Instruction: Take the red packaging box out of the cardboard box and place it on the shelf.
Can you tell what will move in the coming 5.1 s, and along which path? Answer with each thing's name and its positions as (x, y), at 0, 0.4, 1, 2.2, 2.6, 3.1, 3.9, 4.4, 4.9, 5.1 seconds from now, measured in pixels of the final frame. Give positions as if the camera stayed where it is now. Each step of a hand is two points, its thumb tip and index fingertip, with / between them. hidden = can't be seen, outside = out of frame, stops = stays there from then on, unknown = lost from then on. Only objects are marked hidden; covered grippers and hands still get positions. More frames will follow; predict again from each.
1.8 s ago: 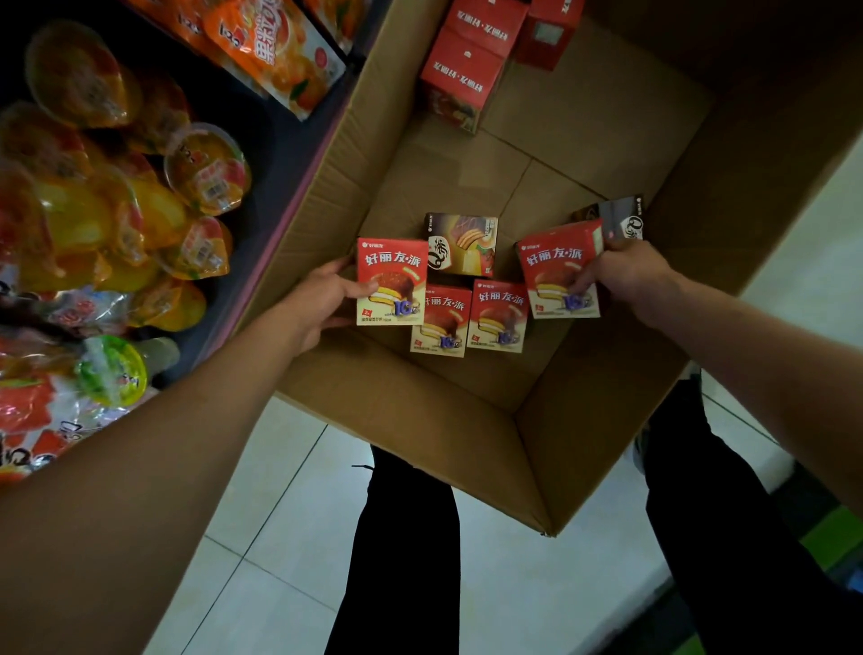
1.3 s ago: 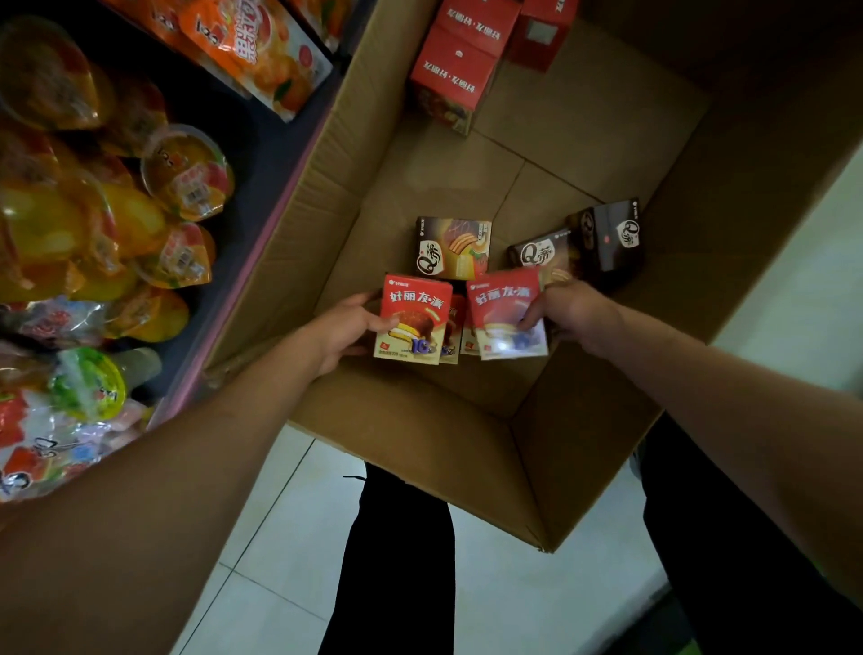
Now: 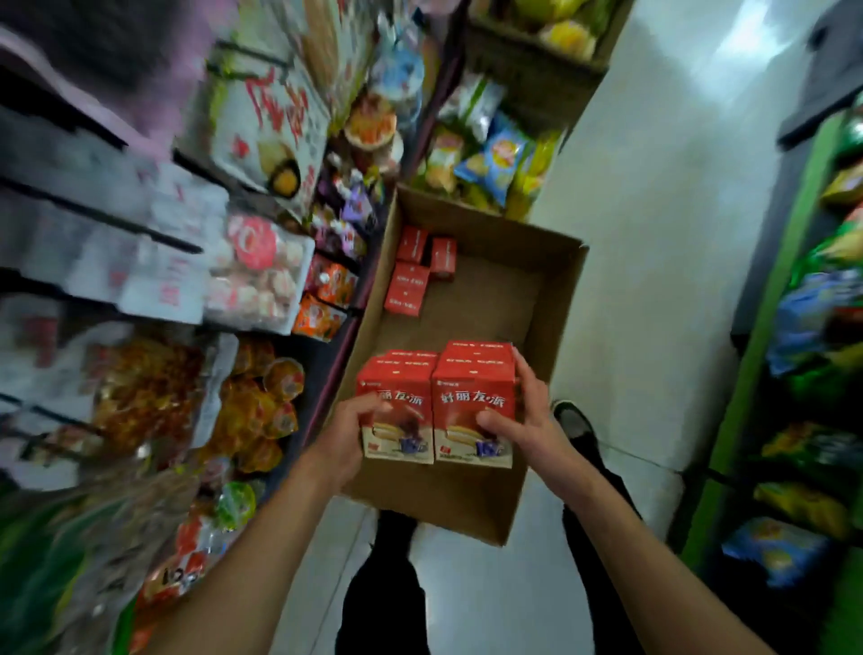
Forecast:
red Choco Pie box: (406, 358) (636, 319) hidden hidden hidden hidden hidden hidden hidden hidden
left hand: (393, 408)/(414, 404) (527, 602)/(568, 402) unknown

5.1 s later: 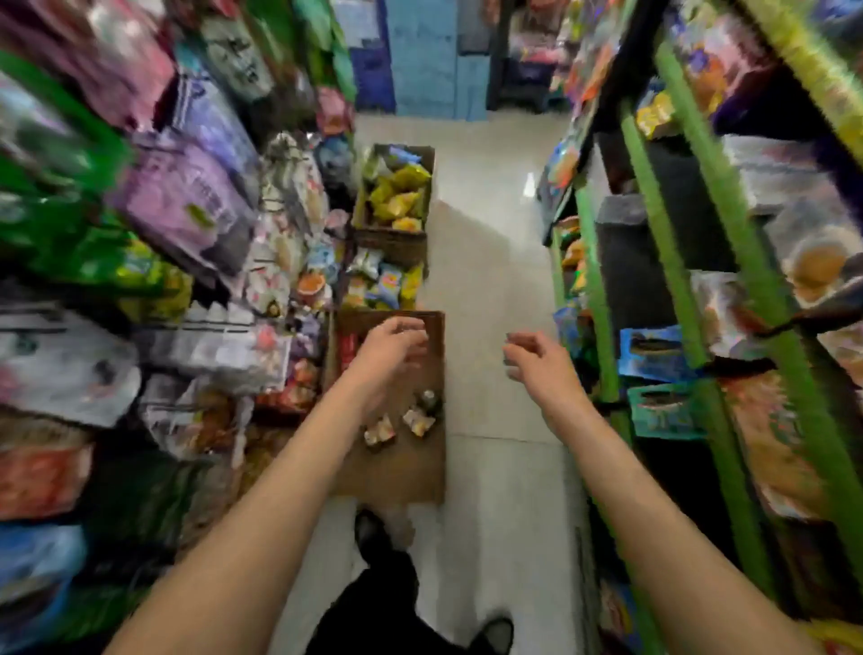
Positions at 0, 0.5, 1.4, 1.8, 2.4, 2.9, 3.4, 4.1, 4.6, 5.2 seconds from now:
red Choco Pie box: (346, 372) (346, 372) (338, 386) (342, 388) (374, 407) (365, 398) (374, 409) (380, 391) (367, 396) (366, 396)
red Choco Pie box: hidden (311, 328) (346, 363) (346, 365) (367, 378) (352, 367) (364, 373) (357, 369) (358, 357) (358, 357)
red Choco Pie box: hidden (309, 313) (339, 352) (347, 351) (360, 361) stops
red Choco Pie box: hidden (325, 315) (362, 359) (365, 360) (389, 376) (391, 378) (385, 380) (399, 368) stops
left hand: (423, 338)/(427, 329) (315, 365)/(316, 358) (363, 373)/(333, 368) (362, 373)/(333, 377) (371, 389)/(369, 404) (358, 384)/(357, 396) (372, 393)/(367, 409) (371, 405)/(366, 380) (367, 391)/(350, 399) (364, 393)/(349, 401)
right hand: (507, 355)/(505, 343) (367, 350)/(369, 347) (359, 360)/(337, 353) (372, 362)/(350, 358) (386, 371)/(383, 369) (401, 377)/(402, 372) (390, 388)/(393, 378) (401, 392)/(398, 380) (389, 389)/(383, 384) (366, 365)/(368, 350)

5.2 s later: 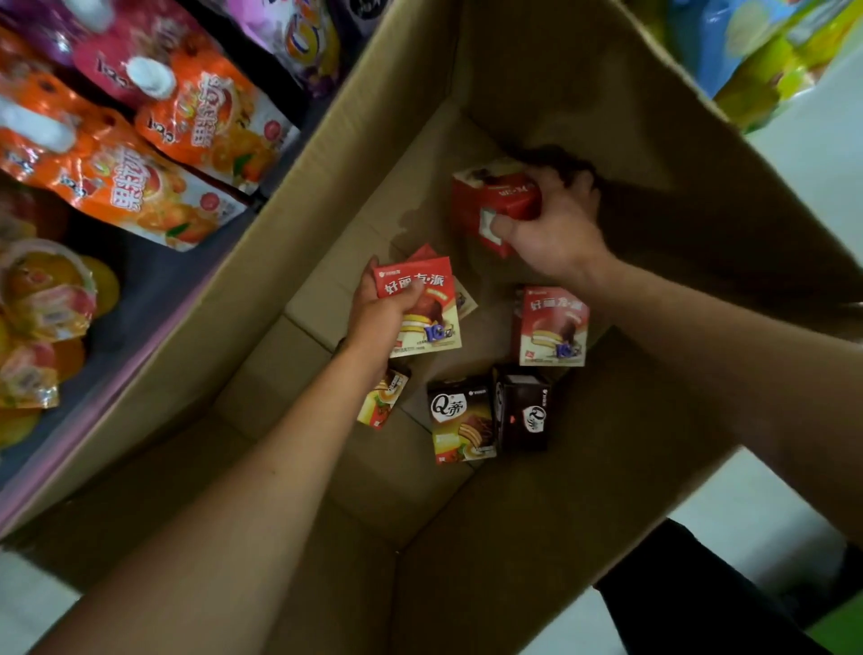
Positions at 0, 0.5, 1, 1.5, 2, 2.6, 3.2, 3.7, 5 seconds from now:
red Choco Pie box: (418, 307) (430, 308) (430, 308) (430, 308) (441, 312) (425, 307) (456, 321) (379, 343) (397, 352)
red Choco Pie box: (456, 290) (456, 290) (456, 290) (456, 290) (456, 290) (456, 290) (470, 274) (454, 305) (454, 305)
red Choco Pie box: (494, 205) (580, 315) (551, 288) (600, 296) (624, 258) (625, 280) (578, 252) (649, 281) (633, 306)
red Choco Pie box: (552, 325) (552, 325) (552, 325) (552, 325) (552, 325) (552, 325) (527, 316) (526, 304) (526, 304)
left hand: (423, 282)/(379, 259) (578, 310)/(540, 261) (543, 280)/(496, 248) (596, 315)/(549, 288) (421, 269)/(422, 264) (431, 298)/(375, 269) (466, 296)/(428, 272) (368, 326)/(373, 335) (371, 363)/(379, 356)
right hand: (486, 218)/(524, 170) (571, 223)/(573, 254) (572, 260)/(565, 257) (653, 236)/(579, 269) (619, 257)/(635, 210) (633, 262)/(628, 276) (591, 255)/(572, 271) (662, 267)/(638, 267) (653, 299)/(636, 268)

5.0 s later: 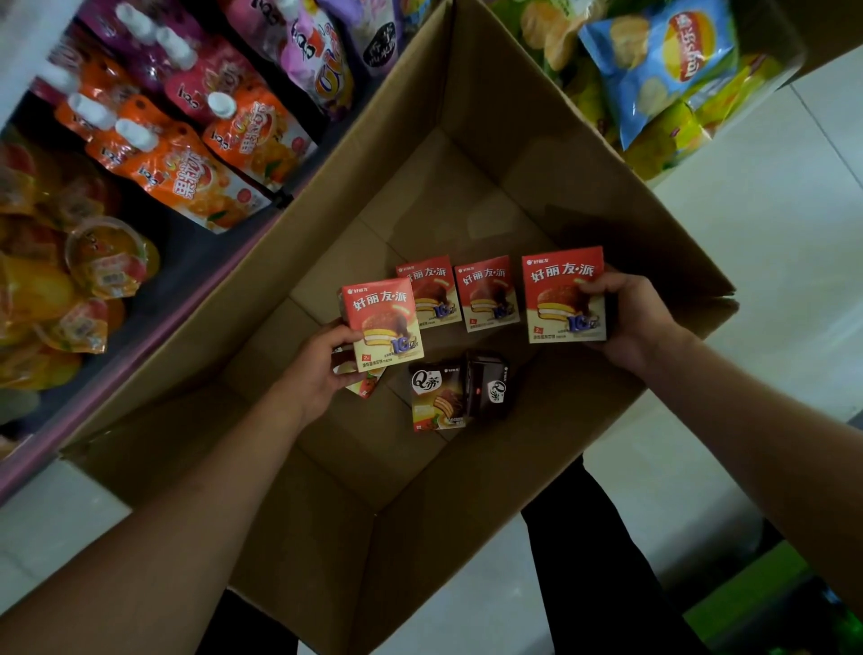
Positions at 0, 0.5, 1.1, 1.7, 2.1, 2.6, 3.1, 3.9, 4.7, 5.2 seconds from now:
red Choco Pie box: (383, 323) (388, 320) (419, 298) (430, 287) (423, 307) hidden hidden hidden hidden hidden
red Choco Pie box: (564, 294) (566, 296) (488, 286) (494, 284) (533, 321) hidden hidden hidden hidden hidden
left hand: (362, 334)/(368, 329) (367, 331)/(373, 328) (409, 303)/(411, 290) (430, 267)/(436, 281) (434, 278)/(440, 304) unknown
right hand: (578, 289)/(571, 268) (580, 291)/(574, 273) (492, 280)/(490, 282) (489, 271)/(486, 283) (530, 299)/(536, 280) unknown

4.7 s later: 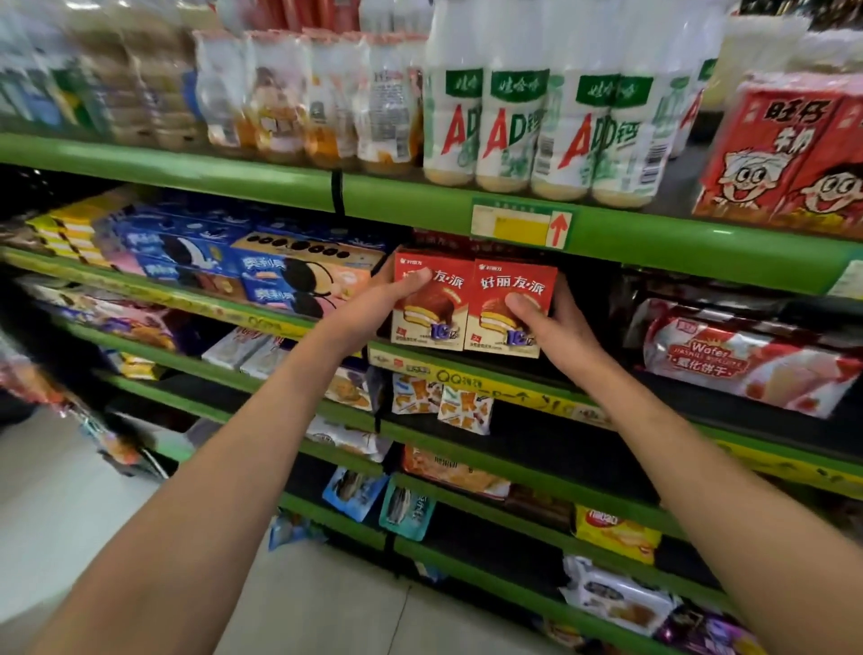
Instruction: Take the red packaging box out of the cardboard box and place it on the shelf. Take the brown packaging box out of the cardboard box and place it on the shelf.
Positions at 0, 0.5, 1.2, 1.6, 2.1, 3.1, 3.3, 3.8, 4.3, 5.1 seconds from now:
red Choco Pie box: (443, 272) (434, 258) hidden hidden (423, 252) stops
red Choco Pie box: (510, 308) (499, 318) (489, 317) (481, 306) (481, 306) (501, 313) stops
red Choco Pie box: (532, 282) (506, 269) (497, 270) (489, 261) (489, 262) (499, 264) stops
left hand: (435, 271)/(419, 264) (428, 277)/(410, 268) (442, 310)/(451, 244) (433, 298)/(448, 248) (357, 287)/(352, 259) (347, 406)/(350, 399) (275, 616)/(281, 605) outside outside outside
right hand: (505, 290)/(525, 265) (492, 310)/(537, 258) (470, 323)/(515, 275) (464, 311)/(510, 274) (462, 311)/(505, 282) (466, 394)/(471, 383) (406, 512)/(406, 504) outside outside outside

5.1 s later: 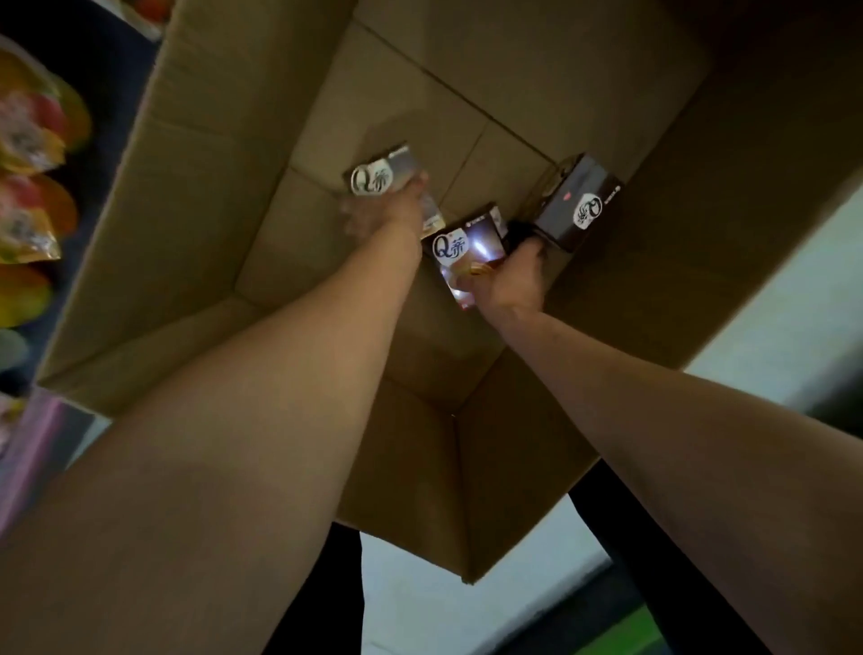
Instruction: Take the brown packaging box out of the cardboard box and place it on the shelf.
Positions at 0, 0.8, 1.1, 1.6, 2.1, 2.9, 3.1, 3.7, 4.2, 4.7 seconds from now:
brown Q cake box: (395, 192) (388, 243) (387, 235) (399, 232) (417, 267) hidden hidden hidden hidden hidden
brown Q cake box: (471, 255) (452, 225) (453, 220) (460, 216) (420, 194) hidden hidden hidden hidden hidden
left hand: (425, 170)/(377, 201) (399, 256)/(402, 217) (387, 179)/(426, 201) (453, 233)/(427, 174) (407, 218)/(388, 191) unknown
right hand: (451, 277)/(512, 241) (452, 233)/(442, 222) (447, 235)/(451, 216) (455, 232)/(450, 222) (531, 197)/(614, 183) unknown

